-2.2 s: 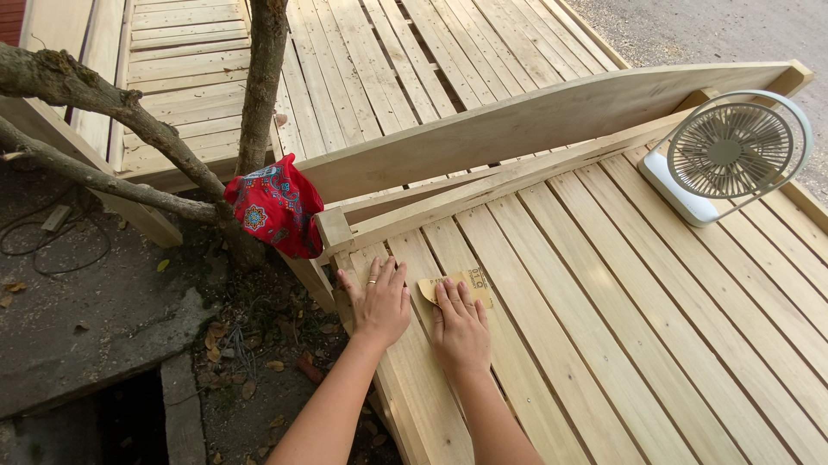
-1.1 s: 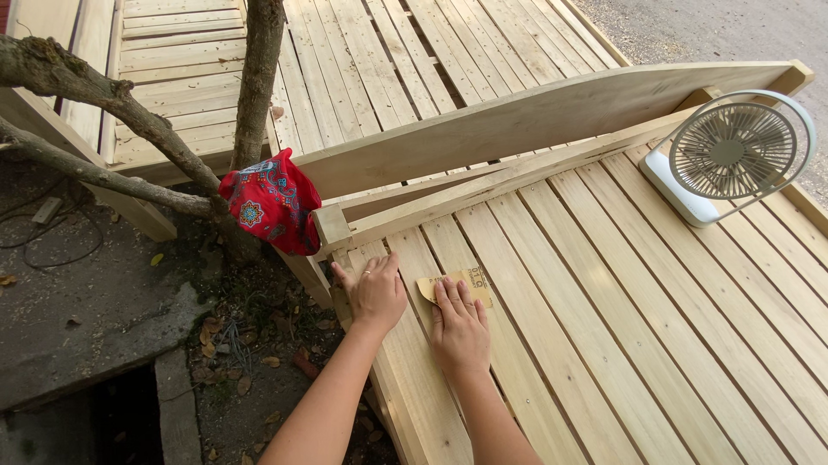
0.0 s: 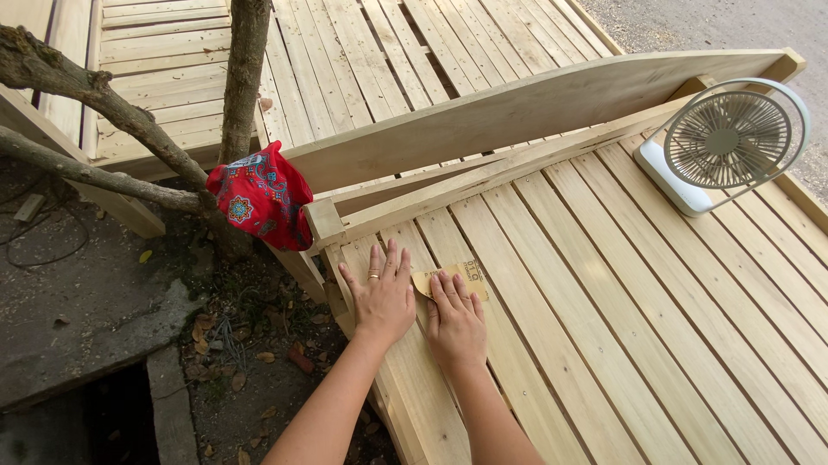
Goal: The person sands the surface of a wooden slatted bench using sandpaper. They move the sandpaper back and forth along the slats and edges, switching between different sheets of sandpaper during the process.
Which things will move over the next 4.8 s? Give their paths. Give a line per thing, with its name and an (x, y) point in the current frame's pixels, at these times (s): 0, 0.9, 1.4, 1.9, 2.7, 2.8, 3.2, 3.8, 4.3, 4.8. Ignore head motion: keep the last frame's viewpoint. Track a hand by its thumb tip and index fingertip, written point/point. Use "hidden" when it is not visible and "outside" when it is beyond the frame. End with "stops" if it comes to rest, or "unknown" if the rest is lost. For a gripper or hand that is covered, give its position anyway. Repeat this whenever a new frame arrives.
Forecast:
yellow-backed sandpaper piece: (450, 283) (440, 275) (479, 411) (485, 443) (453, 381) (450, 375) (508, 440) (461, 420) (442, 369) (436, 381)
left hand: (408, 288)/(405, 254) (387, 333)/(361, 291) (386, 320)/(352, 299) (386, 325)/(353, 302) (378, 321)/(348, 298) (377, 321)/(346, 298) (376, 320)/(344, 298) (372, 319)/(342, 296) stops
right hand: (429, 301)/(435, 275) (413, 292)/(410, 267) (452, 431)/(446, 397) outside/(449, 425) (426, 406)/(412, 373) (426, 404)/(413, 373) (488, 456)/(476, 423) (430, 449)/(419, 413) (411, 401)/(401, 372) (411, 411)/(400, 385)

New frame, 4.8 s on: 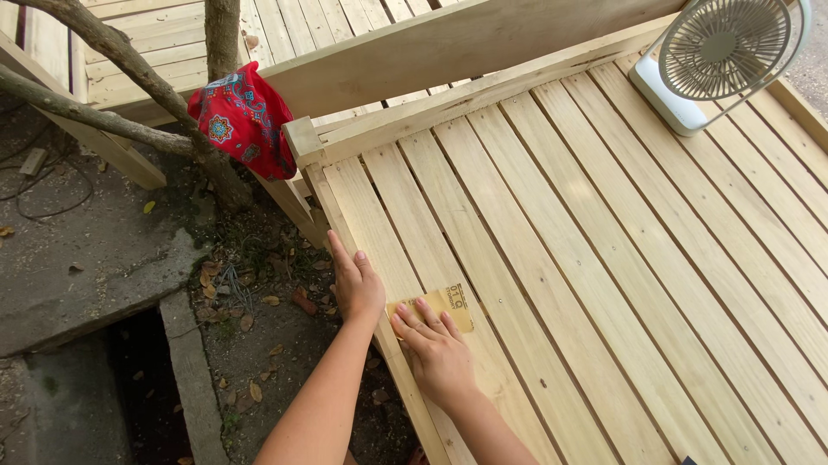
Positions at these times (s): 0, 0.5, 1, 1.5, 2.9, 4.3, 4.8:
yellow-backed sandpaper piece: (431, 314) (399, 233) (449, 302) (400, 189) (392, 190) (440, 217) (518, 389)
left hand: (358, 250)/(329, 228) (373, 267)/(345, 247) (363, 197)/(323, 187) (365, 199)/(325, 191) (359, 198)/(322, 186) (398, 240)/(395, 206) (397, 247)/(391, 219)
right hand: (406, 343)/(394, 318) (370, 256)/(364, 233) (423, 328)/(417, 302) (364, 210)/(364, 183) (360, 210)/(358, 187) (406, 232)/(406, 208) (484, 399)/(483, 365)

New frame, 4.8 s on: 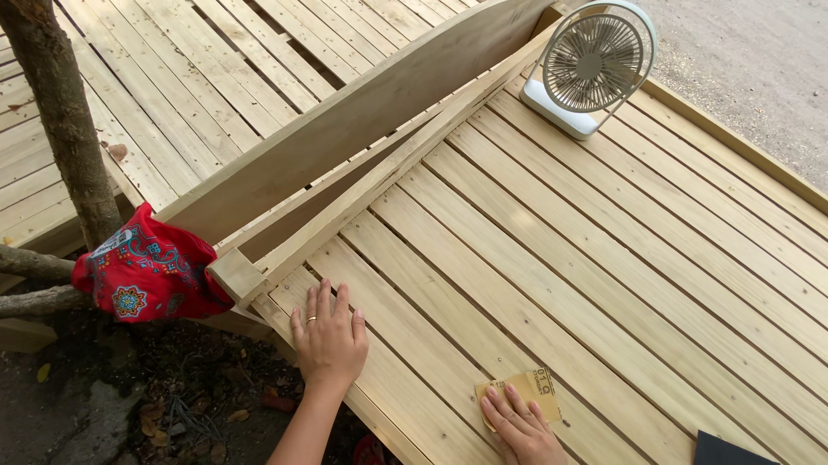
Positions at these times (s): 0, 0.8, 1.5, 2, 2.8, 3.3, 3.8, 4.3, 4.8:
yellow-backed sandpaper piece: (517, 400) (539, 380) (429, 263) (467, 334) (477, 329) (454, 300) (443, 289) (421, 257) (389, 251)
left hand: (357, 313)/(340, 285) (413, 291)/(394, 255) (395, 285)/(374, 255) (382, 290)/(363, 259) (378, 283)/(363, 254) (375, 282)/(361, 252) (378, 285)/(361, 254) (376, 285)/(358, 254) (369, 284)/(347, 254)
right hand: (492, 424)/(478, 390) (543, 393)/(535, 374) (392, 275)/(388, 247) (435, 358)/(428, 333) (449, 360)/(433, 335) (418, 314)/(412, 285) (413, 303)/(404, 277) (387, 270)/(382, 247) (356, 274)/(348, 248)

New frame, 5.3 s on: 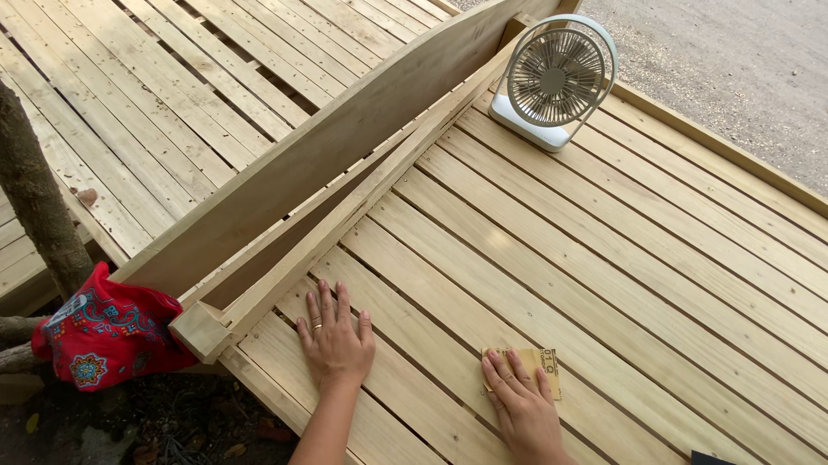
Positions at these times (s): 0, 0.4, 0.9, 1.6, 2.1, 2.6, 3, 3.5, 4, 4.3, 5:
yellow-backed sandpaper piece: (523, 375) (422, 260) (430, 276) (535, 352) outside outside outside outside outside outside outside
large curled black sandpaper sheet: (710, 459) (710, 459) (710, 459) (710, 459) outside outside stops
left hand: (364, 315)/(337, 284) (361, 313)/(335, 282) (365, 324)/(337, 292) (366, 321)/(344, 286) (381, 319)/(362, 285) (512, 386)/(500, 341) outside/(571, 426) (557, 464)/(518, 419) outside/(636, 432) outside outside
right hand: (489, 387)/(483, 355) (390, 277)/(385, 251) (392, 294)/(388, 267) (497, 356)/(500, 327) outside outside/(658, 460) outside outside outside outside outside

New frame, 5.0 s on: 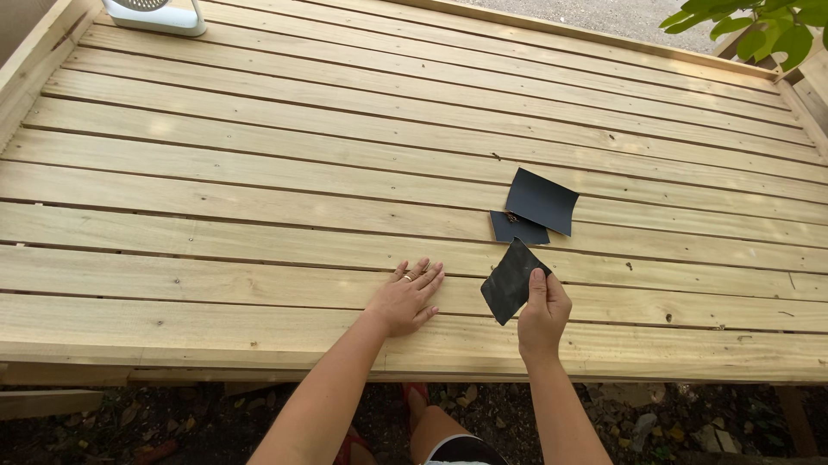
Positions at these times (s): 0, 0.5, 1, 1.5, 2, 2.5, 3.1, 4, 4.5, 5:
yellow-backed sandpaper piece: (515, 282) (494, 251) (474, 230) (439, 214) (333, 180) (161, 320) (246, 290) (225, 284) (238, 288) (254, 289)
left hand: (438, 305)/(444, 271) (412, 303)/(419, 267) (399, 301)/(406, 266) (374, 274)/(351, 242) (275, 248)/(252, 248) (125, 326)/(104, 324) (210, 297)/(192, 287) (188, 304)/(183, 293) (199, 297)/(194, 288) (218, 299)/(211, 287)
right hand: (539, 271)/(525, 292) (526, 236)/(509, 240) (504, 216)/(490, 223) (467, 199)/(455, 211) (341, 190)/(331, 172) (226, 334)/(192, 315) (325, 332)/(293, 319) (310, 320)/(277, 302) (319, 269)/(309, 237) (340, 245)/(343, 212)

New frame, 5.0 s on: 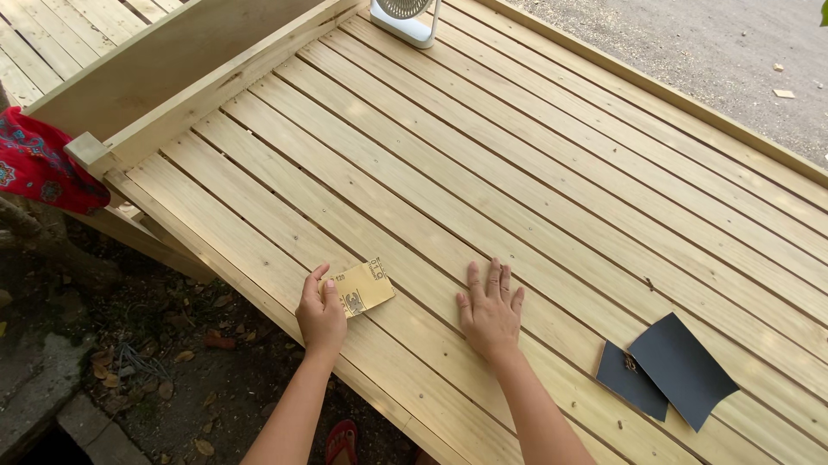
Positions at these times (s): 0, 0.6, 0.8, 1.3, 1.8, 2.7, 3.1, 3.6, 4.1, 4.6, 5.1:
yellow-backed sandpaper piece: (360, 288) (434, 295) (456, 302) (440, 310) (435, 302) (425, 289) (433, 308) (453, 308) (445, 310) (440, 317) (431, 307)
left hand: (327, 280)/(328, 266) (412, 275)/(418, 260) (395, 276)/(378, 249) (364, 290)/(350, 260) (360, 291)/(346, 262) (356, 290)/(341, 260) (366, 287)/(347, 253) (368, 288)/(348, 252) (364, 291)/(346, 258) (354, 291)/(342, 267) (350, 294)/(339, 270)
right hand: (457, 291)/(478, 260) (439, 316)/(436, 286) (454, 321)/(443, 295) (423, 316)/(427, 286) (419, 313)/(422, 282) (413, 308)/(417, 280) (421, 323)/(426, 296) (436, 317)/(439, 291) (422, 312)/(426, 286) (418, 322)/(416, 290) (413, 314)/(411, 287)

